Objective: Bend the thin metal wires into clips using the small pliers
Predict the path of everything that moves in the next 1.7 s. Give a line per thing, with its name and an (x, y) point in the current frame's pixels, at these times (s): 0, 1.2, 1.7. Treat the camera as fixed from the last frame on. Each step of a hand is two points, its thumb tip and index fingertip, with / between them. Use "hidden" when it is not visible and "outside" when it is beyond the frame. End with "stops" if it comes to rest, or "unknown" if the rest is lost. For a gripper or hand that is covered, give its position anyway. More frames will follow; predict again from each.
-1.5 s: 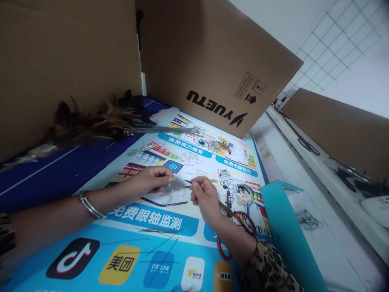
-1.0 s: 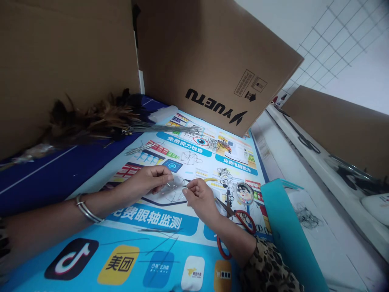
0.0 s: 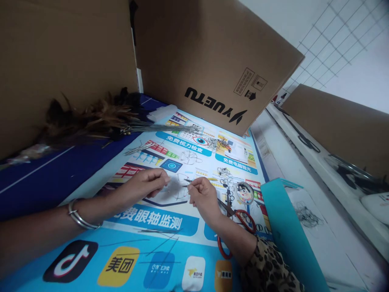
bunch of bent wire clips: (175, 186) hidden (181, 157)
right hand: (189, 185)/(192, 187) (187, 188)/(188, 189) (183, 192)/(183, 192)

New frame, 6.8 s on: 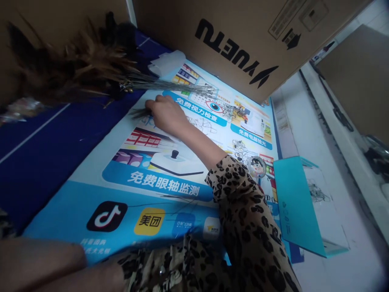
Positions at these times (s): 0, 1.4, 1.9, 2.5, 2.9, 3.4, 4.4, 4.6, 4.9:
small bunch of straight wires: (141, 112) hidden hidden hidden (174, 200) stops
thin metal wire: hidden hidden hidden hidden hidden (191, 175) (196, 152) (197, 151) (198, 149)
right hand: (159, 110)/(153, 109) (185, 207)/(171, 199) (181, 198)/(182, 197) (186, 201)/(186, 200) (195, 196)/(195, 200) (196, 180)/(198, 182) (203, 156)/(201, 161) (203, 155)/(200, 158) (201, 148)/(202, 148)

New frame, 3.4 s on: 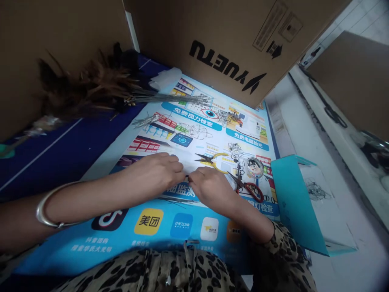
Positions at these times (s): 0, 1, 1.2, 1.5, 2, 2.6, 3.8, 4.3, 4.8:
thin metal wire: (187, 176) (192, 155) (192, 154) (193, 151) (193, 152) (192, 153) (181, 153) hidden hidden
thin metal wire: hidden hidden hidden hidden hidden hidden hidden (187, 179) (189, 168)
left hand: (175, 177)/(173, 184) (180, 155)/(180, 162) (181, 152)/(183, 157) (192, 152)/(188, 153) (195, 150)/(189, 152) (195, 149)/(189, 152) (187, 148)/(184, 151) (182, 181)/(183, 184) (184, 165)/(182, 169)
right hand: (192, 180)/(194, 182) (199, 159)/(197, 163) (198, 157)/(196, 160) (196, 150)/(197, 151) (195, 147)/(197, 149) (194, 147)/(195, 150) (182, 196)/(186, 197) (191, 187)/(193, 187) (194, 175)/(193, 176)

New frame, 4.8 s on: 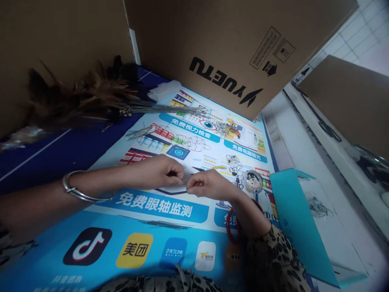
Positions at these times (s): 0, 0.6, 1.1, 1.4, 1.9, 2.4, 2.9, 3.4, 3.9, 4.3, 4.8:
thin metal wire: (185, 184) (188, 181) (187, 176) (187, 174) (187, 169) (187, 168) (186, 169) (186, 168) (178, 168) hidden hidden
left hand: (179, 181)/(177, 186) (177, 185)/(179, 189) (173, 179)/(175, 183) (172, 174)/(176, 181) (187, 169)/(181, 171) (189, 168)/(182, 169) (190, 168)/(182, 170) (190, 168)/(182, 170) (177, 169)/(177, 170) (178, 168)/(178, 169) (179, 158)/(179, 161)
right hand: (190, 192)/(189, 194) (194, 184)/(194, 189) (194, 180)/(192, 184) (193, 177)/(189, 181) (188, 170)/(191, 170) (188, 168)/(190, 168) (186, 168)/(190, 169) (186, 168)/(189, 169) (170, 226)/(182, 207) (182, 223)/(181, 222) (186, 234)/(181, 231)

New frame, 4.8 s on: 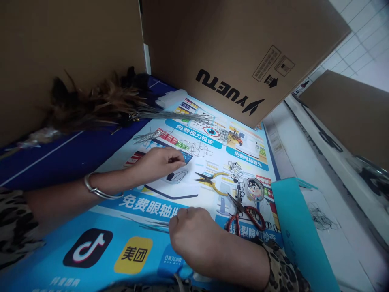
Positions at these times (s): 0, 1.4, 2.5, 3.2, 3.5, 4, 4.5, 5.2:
thin metal wire: (170, 225) (190, 191) (190, 184) (189, 175) (190, 175) (189, 174) (180, 173) hidden
left hand: (182, 163)/(181, 165) (178, 192)/(183, 198) (176, 184)/(180, 191) (191, 175)/(184, 177) (192, 173)/(184, 177) (191, 172)/(185, 175) (180, 172)/(181, 173) (185, 166)/(184, 168)
right hand: (185, 241)/(181, 238) (195, 200)/(192, 203) (195, 190)/(191, 195) (190, 175)/(191, 175) (191, 173)/(191, 174) (191, 171)/(191, 173) (169, 236)/(180, 219) (178, 234)/(181, 228)

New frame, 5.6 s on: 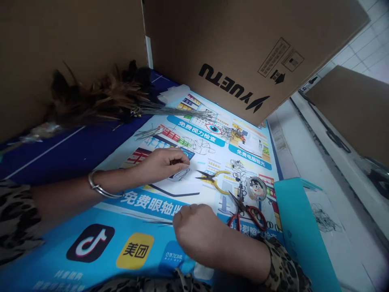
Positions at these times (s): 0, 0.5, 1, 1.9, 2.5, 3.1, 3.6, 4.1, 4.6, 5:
thin metal wire: (173, 221) (189, 192) (190, 195) (190, 176) (187, 175) (187, 176) (188, 177) (188, 177) (187, 171) (182, 172)
left hand: (188, 164)/(187, 167) (187, 192)/(186, 197) (181, 196)/(184, 204) (186, 173)/(186, 176) (184, 176)/(184, 177) (188, 179)/(183, 178) (191, 177)/(184, 178) (193, 177)/(185, 178) (187, 176)/(183, 173) (179, 172)/(179, 172)
right hand: (186, 234)/(184, 233) (197, 208)/(196, 210) (195, 202)/(195, 205) (190, 181)/(193, 180) (189, 181)/(192, 179) (188, 181)/(191, 180) (189, 178)/(193, 178) (188, 179)/(193, 178) (182, 193)/(188, 191) (177, 225)/(183, 222)

